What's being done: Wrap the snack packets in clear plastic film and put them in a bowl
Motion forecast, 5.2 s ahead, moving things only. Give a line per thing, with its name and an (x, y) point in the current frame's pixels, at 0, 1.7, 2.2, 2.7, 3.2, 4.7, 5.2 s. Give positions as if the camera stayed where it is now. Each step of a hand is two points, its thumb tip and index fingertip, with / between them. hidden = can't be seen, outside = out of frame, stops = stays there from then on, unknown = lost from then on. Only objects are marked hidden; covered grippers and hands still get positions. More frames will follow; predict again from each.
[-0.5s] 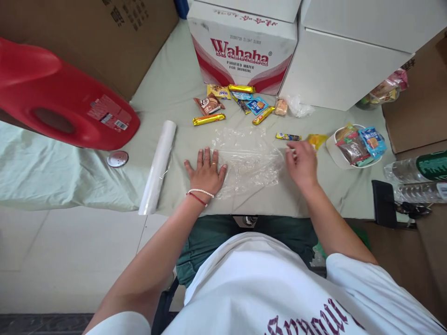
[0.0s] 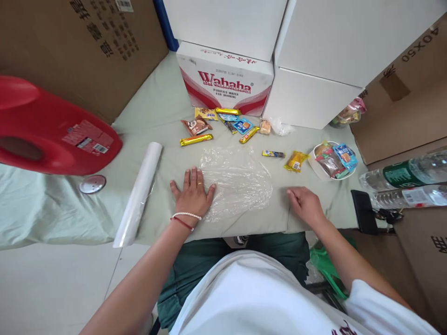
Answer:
blue and yellow candy stick: (273, 154) (273, 148) (269, 182) (295, 185) hidden (229, 193) (231, 190)
yellow snack bar with orange print: (249, 135) (249, 135) (249, 135) (249, 135) (245, 138) (226, 180) (228, 182)
left hand: (212, 185)/(200, 169) (219, 187)/(213, 169) (218, 187)/(213, 168) (218, 187)/(213, 169) (218, 194)/(214, 176) (219, 194)/(214, 176) (219, 194)/(218, 178)
right hand: (286, 191)/(282, 192) (257, 142)/(265, 138) (259, 192)/(270, 189) (283, 191)/(288, 188) (254, 139)/(245, 135) (229, 188)/(227, 175) (235, 193)/(232, 186)

